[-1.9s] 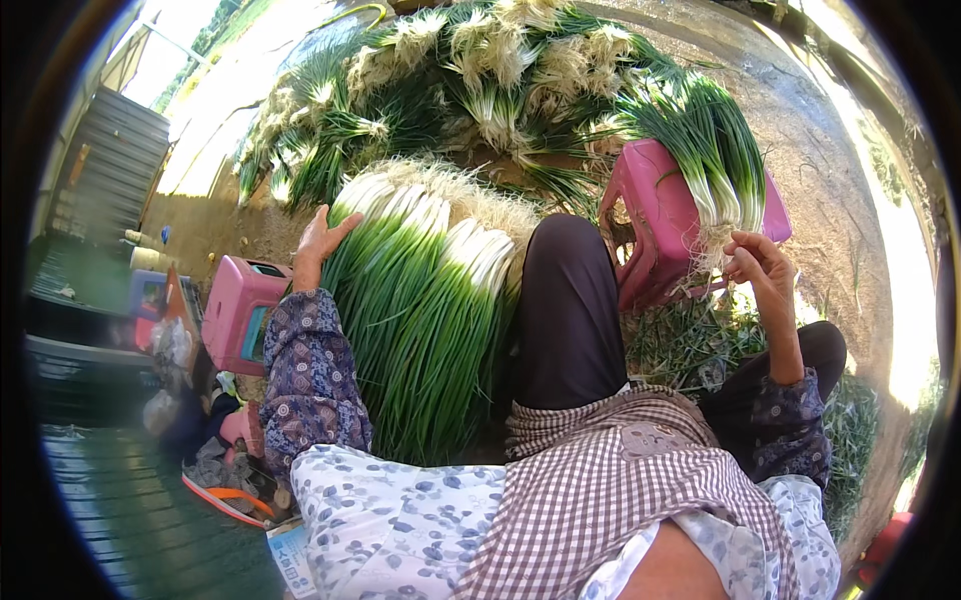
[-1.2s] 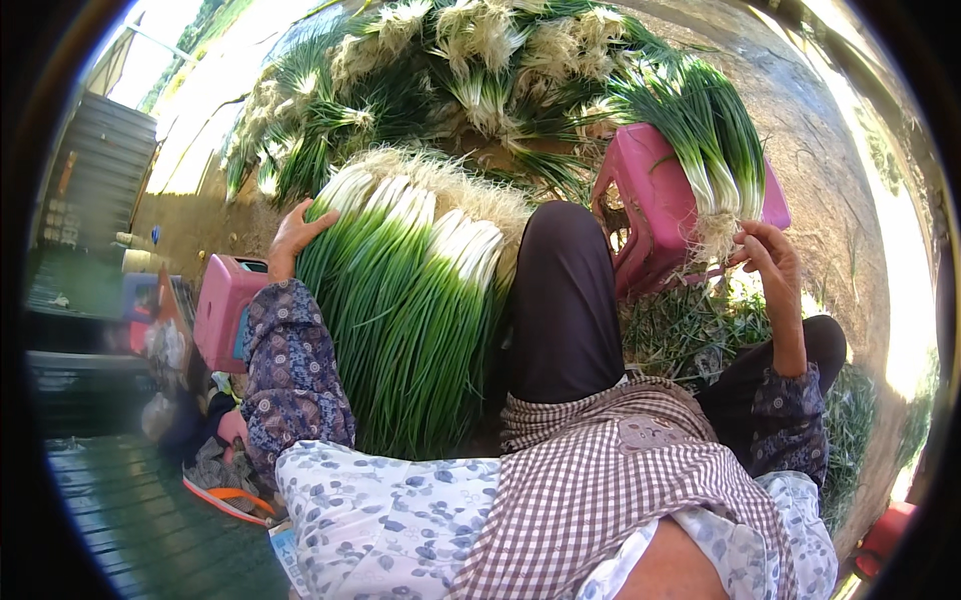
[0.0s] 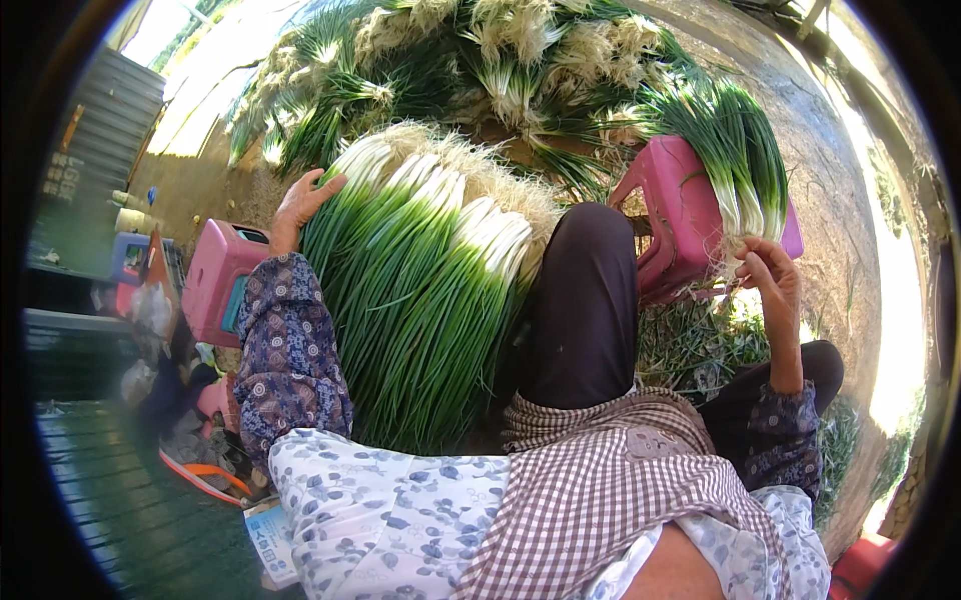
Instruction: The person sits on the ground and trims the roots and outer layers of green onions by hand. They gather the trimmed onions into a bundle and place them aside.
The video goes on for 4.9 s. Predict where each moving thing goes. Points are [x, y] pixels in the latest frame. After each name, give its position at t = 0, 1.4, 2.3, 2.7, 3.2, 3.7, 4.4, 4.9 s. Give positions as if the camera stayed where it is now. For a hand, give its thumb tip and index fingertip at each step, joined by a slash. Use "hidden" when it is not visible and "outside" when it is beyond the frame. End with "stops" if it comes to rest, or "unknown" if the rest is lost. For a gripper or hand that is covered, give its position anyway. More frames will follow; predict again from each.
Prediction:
left hand: [341, 179]/[318, 172] [338, 195]/[345, 212] [343, 221]/[352, 209] [337, 226]/[340, 206] [339, 215]/[343, 207] [341, 207]/[348, 207] [330, 209]/[339, 207] [320, 196]/[331, 206]
right hand: [751, 256]/[746, 240] [347, 210]/[356, 199] [379, 143]/[389, 143] [346, 178]/[357, 146] [341, 235]/[339, 205] [342, 233]/[343, 207] [662, 198]/[656, 181] [763, 248]/[760, 242]

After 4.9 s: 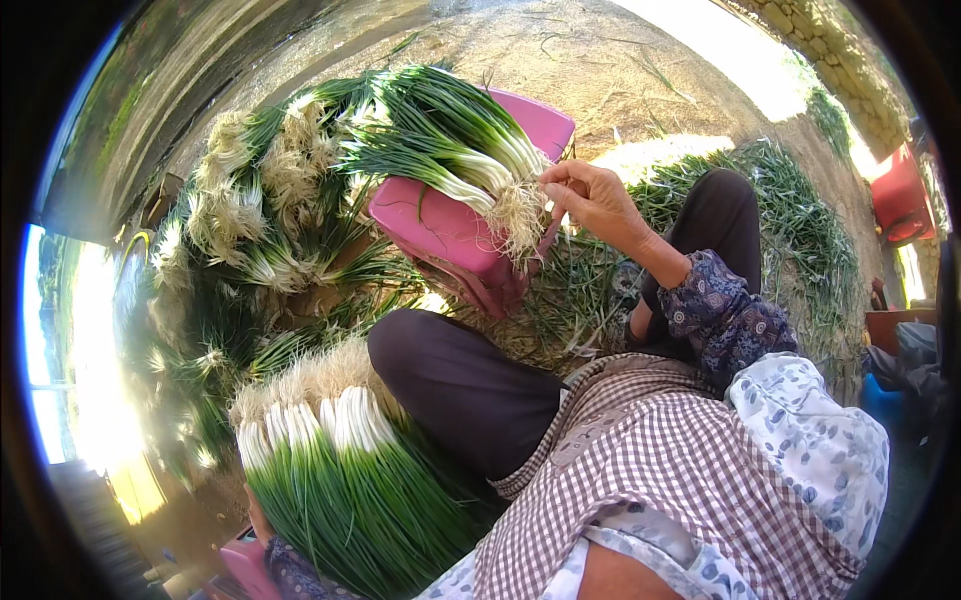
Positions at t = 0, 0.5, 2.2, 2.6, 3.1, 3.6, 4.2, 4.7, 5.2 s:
small bunch of green onions: [463, 144] [467, 150] [511, 238] [493, 243] [493, 240] [507, 237] [528, 237] [547, 246] [446, 251]
left hand: [257, 483]/[271, 478] [193, 479]/[197, 471] [556, 327]/[536, 296] [526, 333]/[506, 306] [524, 334]/[504, 308] [548, 332]/[511, 297] [560, 325]/[530, 297] [581, 345]/[526, 306] [519, 340]/[501, 317]
right hand: [549, 188]/[542, 183] [528, 195]/[549, 169] [570, 257]/[556, 267] [576, 326]/[586, 328] [557, 291]/[557, 280] [580, 318]/[565, 287] [577, 268]/[558, 270] [567, 288]/[533, 272] [526, 330]/[506, 265]

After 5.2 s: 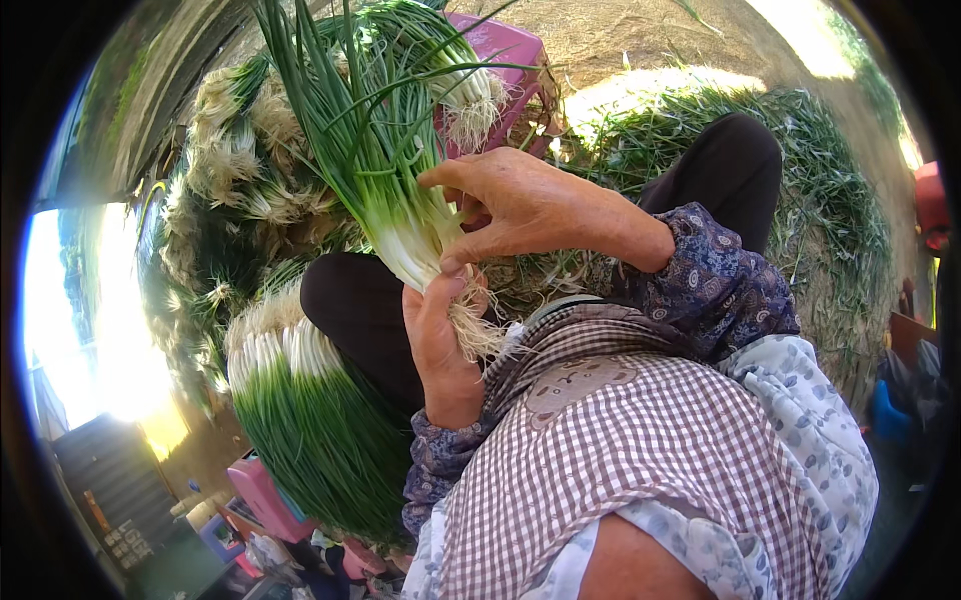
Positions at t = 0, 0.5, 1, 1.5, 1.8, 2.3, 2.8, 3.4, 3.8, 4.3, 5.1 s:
small bunch of green onions: [383, 177] [356, 187] [416, 124] [447, 163] [460, 164] [463, 156] [450, 161] [436, 164] [433, 173] [438, 187] [443, 195]
left hand: [452, 272]/[441, 246] [413, 274]/[395, 219] [469, 200]/[466, 184] [523, 250]/[511, 227] [533, 238]/[519, 211] [545, 219]/[519, 192] [521, 241]/[496, 215] [519, 245]/[500, 222] [511, 245]/[499, 226] [515, 258]/[501, 234] [515, 267]/[506, 247]
right hand: [449, 261]/[439, 190] [543, 358]/[520, 339] [556, 173]/[544, 163] [501, 194]/[511, 184] [580, 204]/[577, 214] [557, 264]/[551, 265] [531, 167]/[541, 172] [480, 165]/[489, 172] [483, 198]/[485, 190] [523, 217]/[522, 189] [497, 195]/[493, 178]

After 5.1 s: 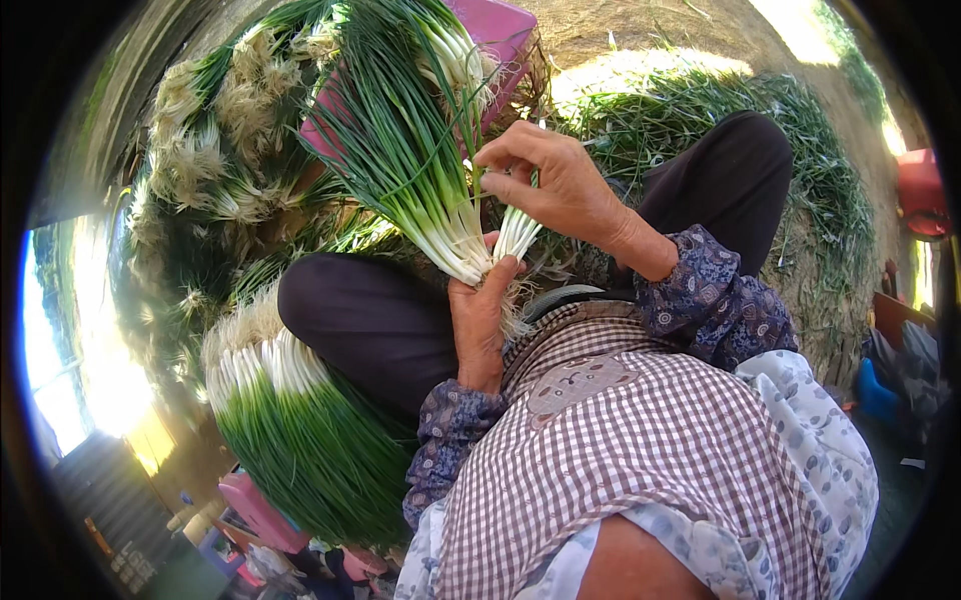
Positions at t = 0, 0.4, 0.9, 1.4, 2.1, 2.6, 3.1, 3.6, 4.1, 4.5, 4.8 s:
small bunch of green onions: [428, 183] [431, 185] [420, 186] [422, 184] [422, 183] [430, 183] [430, 182] [433, 183] [436, 187] [441, 189] [447, 180]
left hand: [510, 260]/[498, 238] [512, 260]/[500, 237] [512, 263]/[502, 242] [513, 261]/[505, 243] [508, 259]/[503, 241] [508, 259]/[505, 241] [514, 258]/[510, 242] [513, 259]/[510, 242] [515, 259]/[515, 243] [501, 255]/[509, 242] [509, 250]/[518, 237]
right hand: [492, 183]/[488, 165] [605, 126]/[606, 118] [448, 170]/[454, 153] [444, 161]/[458, 157] [440, 156]/[450, 154] [437, 150]/[442, 149] [422, 128]/[429, 121] [419, 121]/[423, 113] [408, 120]/[408, 111] [458, 102]/[451, 94] [497, 263]/[485, 249]

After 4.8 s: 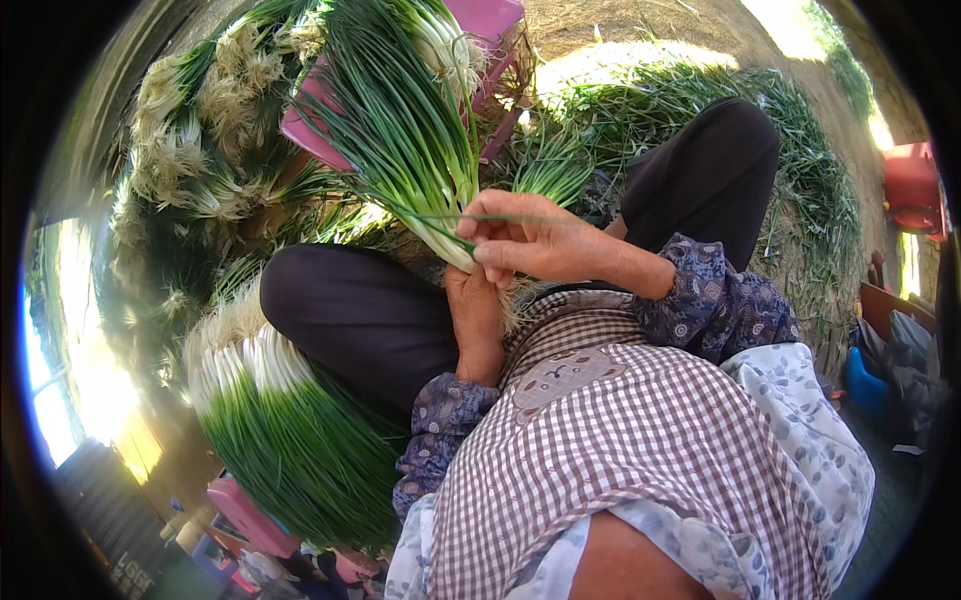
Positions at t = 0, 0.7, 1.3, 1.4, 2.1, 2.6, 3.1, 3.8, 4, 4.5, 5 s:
small bunch of green onions: [425, 172] [417, 178] [415, 176] [411, 180] [409, 189] [434, 194] [448, 206] [332, 196] [323, 210] [328, 219] [343, 217]
left hand: [489, 242]/[498, 229] [496, 261]/[495, 241] [497, 269]/[497, 249] [489, 269]/[489, 249] [500, 285]/[476, 250] [499, 290]/[486, 263] [488, 303]/[481, 277] [302, 316]/[314, 288] [314, 329]/[305, 297] [341, 333]/[324, 297] [360, 321]/[343, 286]
right hand: [477, 255]/[464, 241] [478, 170]/[481, 155] [476, 172]/[487, 170] [490, 209]/[501, 206] [514, 169]/[495, 142] [508, 224]/[518, 224] [647, 57]/[639, 58] [495, 248]/[485, 249] [494, 221]/[483, 222] [437, 171]/[444, 168] [435, 199]/[445, 188]

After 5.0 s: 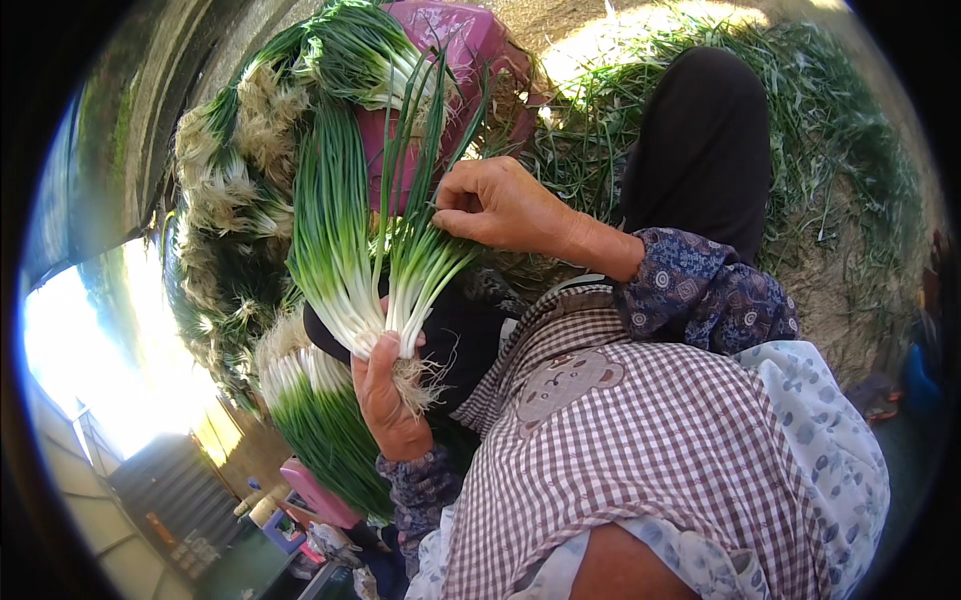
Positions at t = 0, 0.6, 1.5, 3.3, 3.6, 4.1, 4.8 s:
small bunch of green onions: [368, 247] [383, 242] [393, 244] [444, 169] [451, 175] [448, 193] [459, 192]
left hand: [388, 335]/[377, 304] [401, 332]/[389, 300] [421, 328]/[409, 300] [469, 228]/[487, 206] [490, 221]/[495, 204] [497, 233]/[516, 204] [478, 287]/[389, 250]
right hand: [439, 227]/[451, 212] [474, 175]/[476, 185] [466, 203]/[476, 202] [512, 258]/[494, 248] [519, 271]/[503, 262] [517, 295]/[505, 284] [518, 273]/[506, 267]

